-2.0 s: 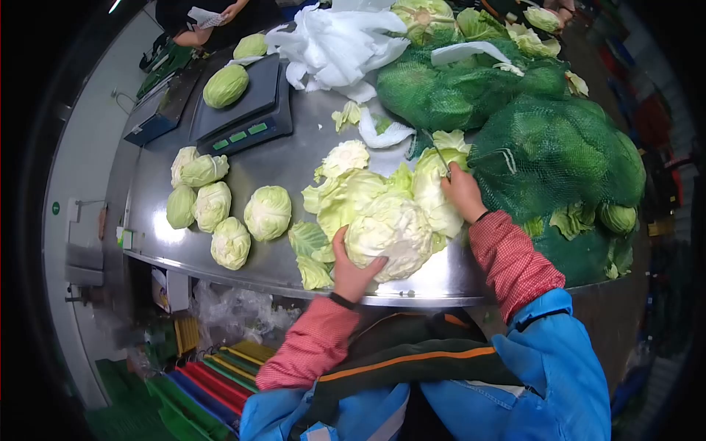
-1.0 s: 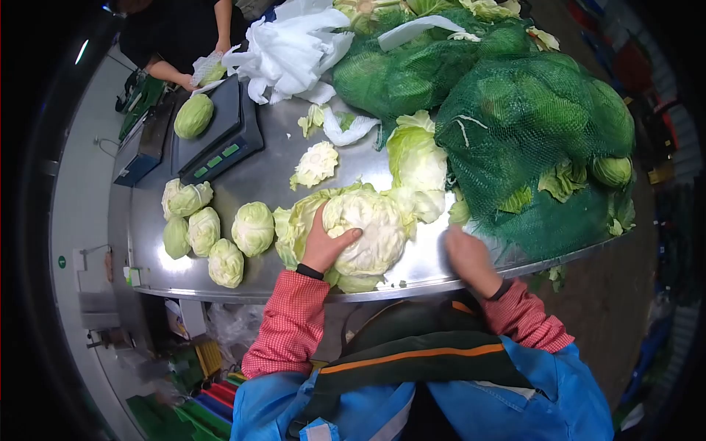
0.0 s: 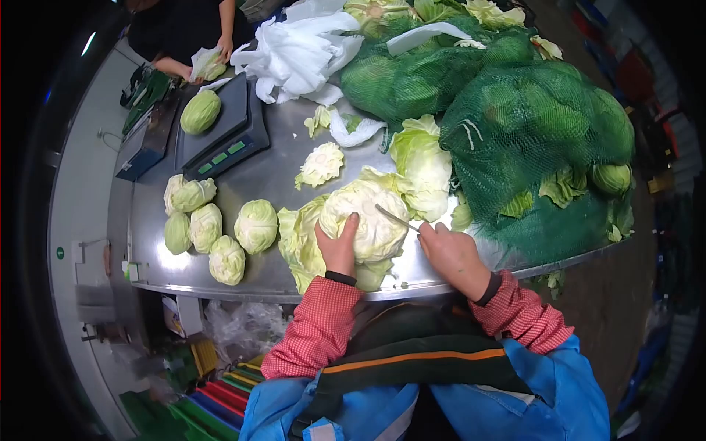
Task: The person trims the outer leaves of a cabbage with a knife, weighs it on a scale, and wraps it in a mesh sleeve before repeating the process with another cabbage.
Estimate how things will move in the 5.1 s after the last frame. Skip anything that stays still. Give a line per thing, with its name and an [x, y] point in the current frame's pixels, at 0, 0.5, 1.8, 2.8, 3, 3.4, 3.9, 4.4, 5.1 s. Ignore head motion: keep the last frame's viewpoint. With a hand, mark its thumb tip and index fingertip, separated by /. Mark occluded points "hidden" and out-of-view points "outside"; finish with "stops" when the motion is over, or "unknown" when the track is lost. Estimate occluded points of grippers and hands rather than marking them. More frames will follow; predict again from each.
large pale cabbage: [363, 222] [366, 223] [358, 235] [378, 223] [382, 213] [393, 204] [393, 207] [375, 191] [377, 214]
knife: [404, 223] [412, 193] hidden [377, 158] [413, 144] [431, 201] [445, 177] [434, 152] [413, 213]
pale cabbage leaf: [386, 182] [391, 185] [367, 178] hidden hidden hidden hidden hidden hidden
left hand: [355, 217]/[333, 210] [360, 225]/[329, 217] [346, 237]/[321, 211] [364, 232]/[328, 199] [361, 208]/[341, 200] [382, 205]/[348, 208] [382, 213]/[354, 210] [335, 212]/[356, 190] [367, 211]/[330, 202]
right hand: [424, 237]/[431, 236] [417, 203]/[426, 195] [390, 192]/[412, 176] [392, 186]/[381, 163] [425, 165]/[421, 156] [451, 220]/[459, 220] [441, 191]/[452, 190] [434, 175]/[441, 164] [433, 228]/[439, 227]

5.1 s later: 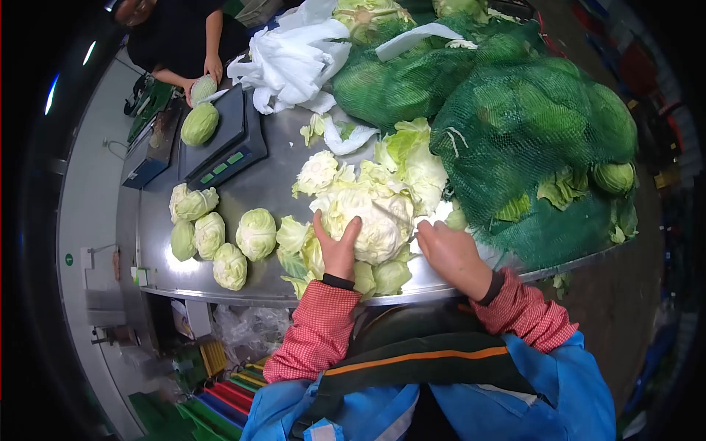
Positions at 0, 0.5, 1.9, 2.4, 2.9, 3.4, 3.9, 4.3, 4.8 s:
large pale cabbage: [367, 223] [372, 221] [346, 218] [361, 230] [360, 226] [356, 223] [361, 225] [360, 224] [340, 219]
knife: [402, 222] [414, 206] [429, 177] [397, 211] [409, 181] [381, 208] [378, 187] [347, 186] [375, 169]
left hand: [356, 221]/[323, 211] [359, 218]/[325, 212] [312, 237]/[314, 214] [355, 238]/[325, 229] [354, 229]/[321, 219] [342, 221]/[324, 210] [355, 231]/[321, 217] [365, 234]/[318, 211] [310, 248]/[315, 223]
right hand: [421, 236]/[428, 235] [424, 224]/[431, 223] [424, 212]/[424, 207] [400, 231]/[402, 226] [415, 193]/[421, 194] [403, 212]/[409, 208] [394, 206]/[404, 198] [366, 194]/[369, 184] [381, 183]/[389, 173]

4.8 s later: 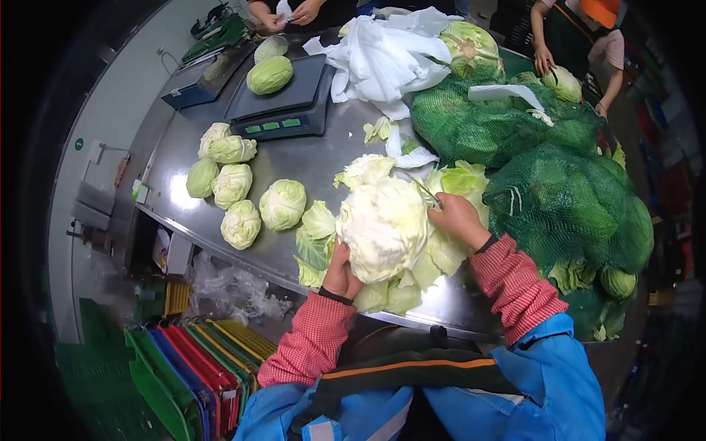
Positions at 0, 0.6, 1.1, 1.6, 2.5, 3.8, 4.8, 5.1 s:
large pale cabbage: [383, 228] [385, 235] [354, 231] [402, 243] [391, 239] [408, 238] [437, 230] [413, 230]
knife: [428, 195] [428, 197] [446, 200] [424, 183] [414, 238] [420, 196] [483, 194] [451, 185]
left hand: [346, 244]/[355, 221] [356, 233]/[353, 206] [347, 235]/[353, 212] [368, 224]/[374, 210] [374, 230]/[362, 224] [409, 244]/[376, 223] [379, 234]/[386, 209] [371, 220]/[375, 196]
right hand: [429, 211]/[438, 203] [417, 234]/[419, 213] [440, 220]/[449, 195] [443, 194]/[416, 201] [434, 259]/[440, 259] [434, 221]/[443, 217] [488, 216]/[461, 219] [463, 192]/[431, 194]

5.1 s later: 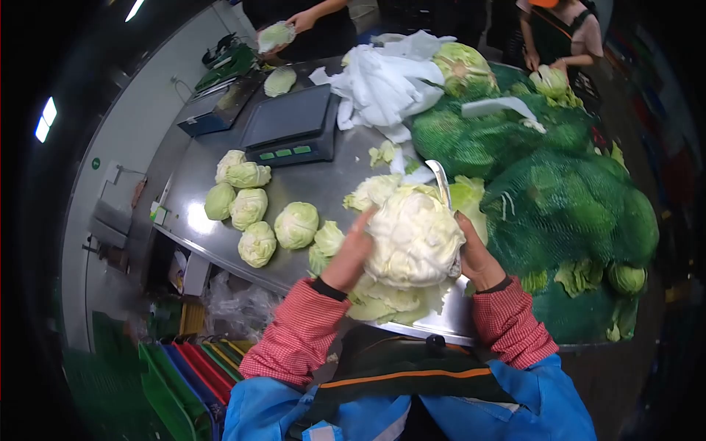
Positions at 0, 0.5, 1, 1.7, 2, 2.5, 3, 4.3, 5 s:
large pale cabbage: [413, 239] [285, 135] [285, 119] [278, 117] [278, 117] [278, 117] [278, 117] [249, 227] [248, 255]
knife: [446, 196] [381, 218] [378, 238] stops
white foam mesh sleeve: hidden hidden hidden [364, 173] [325, 183] [243, 212] [233, 200] [250, 217] [246, 252]
left hand: [372, 229]/[378, 210] [270, 128]/[279, 124] [277, 114]/[270, 114] [332, 192]/[336, 181] [302, 191]/[298, 161] [250, 182]/[260, 179] [232, 164]/[234, 167] [235, 188]/[250, 196] [221, 222]/[231, 216]
right hand: [455, 201]/[427, 205] [362, 224]/[375, 214] [357, 126]/[370, 112] [360, 162]/[362, 155] [317, 181]/[310, 167] [255, 164]/[257, 160] [230, 192]/[234, 195] [260, 202]/[262, 204] [262, 243]/[258, 245]

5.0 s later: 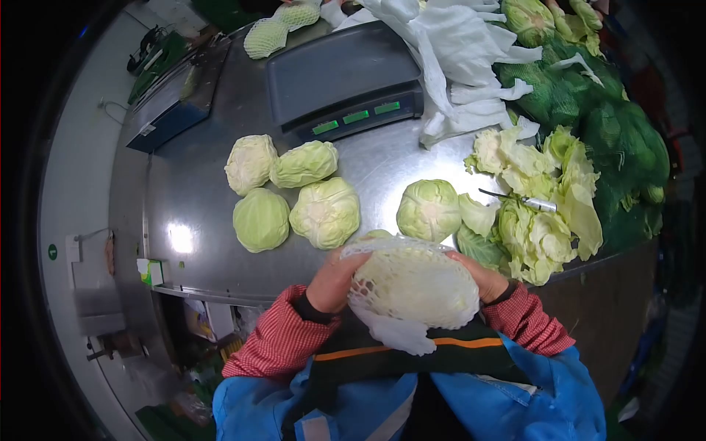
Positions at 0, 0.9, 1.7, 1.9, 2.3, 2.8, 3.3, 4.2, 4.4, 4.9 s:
large pale cabbage: [415, 284] [216, 153] [222, 136] stops
round green cabbage: [261, 219] [261, 219] [261, 219] [261, 219] [261, 219] [261, 219] [261, 219] [278, 224] [275, 254] [302, 288]
white foam mesh sleeve: [413, 282] [215, 151] [222, 136] stops
white foam mesh sleeve: hidden [245, 257] [279, 241] [280, 253] [327, 289] [327, 305] [315, 284] [272, 213] [278, 247] [304, 284]
left hand: [368, 261]/[374, 243] [184, 166]/[204, 150] [224, 220]/[230, 214] [271, 216]/[273, 205] [346, 235]/[348, 235] [348, 245]/[353, 250] [274, 251]/[278, 250] [242, 219]/[249, 215] [234, 242]/[246, 236] [259, 289]/[264, 277]
right hand: [441, 259]/[421, 264] [264, 236]/[268, 182] [276, 248]/[290, 243] [282, 238]/[295, 218] [357, 233]/[360, 222] [349, 232]/[347, 227] [279, 238]/[279, 230] [257, 199]/[271, 197] [274, 216]/[285, 222] [312, 253]/[310, 263]

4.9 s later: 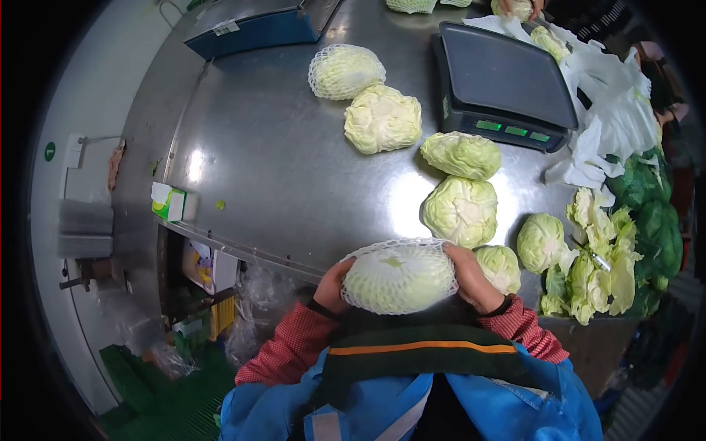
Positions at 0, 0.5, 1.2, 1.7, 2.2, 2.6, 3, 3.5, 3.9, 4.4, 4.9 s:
round green cabbage: [398, 279] [376, 247] [301, 124] stops
white foam mesh sleeve: [398, 275] [375, 247] [300, 123] stops
white foam mesh sleeve: hidden hidden hidden [522, 206] [484, 244] [418, 247] [378, 230] [375, 211] [369, 221] [379, 222] [380, 226]
white foam mesh sleeve: hidden hidden hidden [513, 194] [530, 196] stops
left hand: [367, 275]/[373, 260] [330, 233]/[328, 208] [288, 130]/[255, 123] [524, 194]/[517, 177] [481, 210]/[486, 201] [403, 196]/[425, 189] [361, 188]/[378, 182] [357, 177]/[375, 170] [353, 177]/[376, 169] [355, 184]/[374, 176] [356, 188]/[371, 178]
right hand: [441, 249]/[428, 257] [416, 220]/[392, 224] [572, 180]/[573, 172] [559, 205]/[555, 189] [503, 195]/[502, 191] [433, 204]/[436, 193] [366, 194]/[370, 185] [382, 163]/[391, 161] [371, 160]/[377, 157] [382, 163]/[389, 162] [378, 179]/[382, 174]

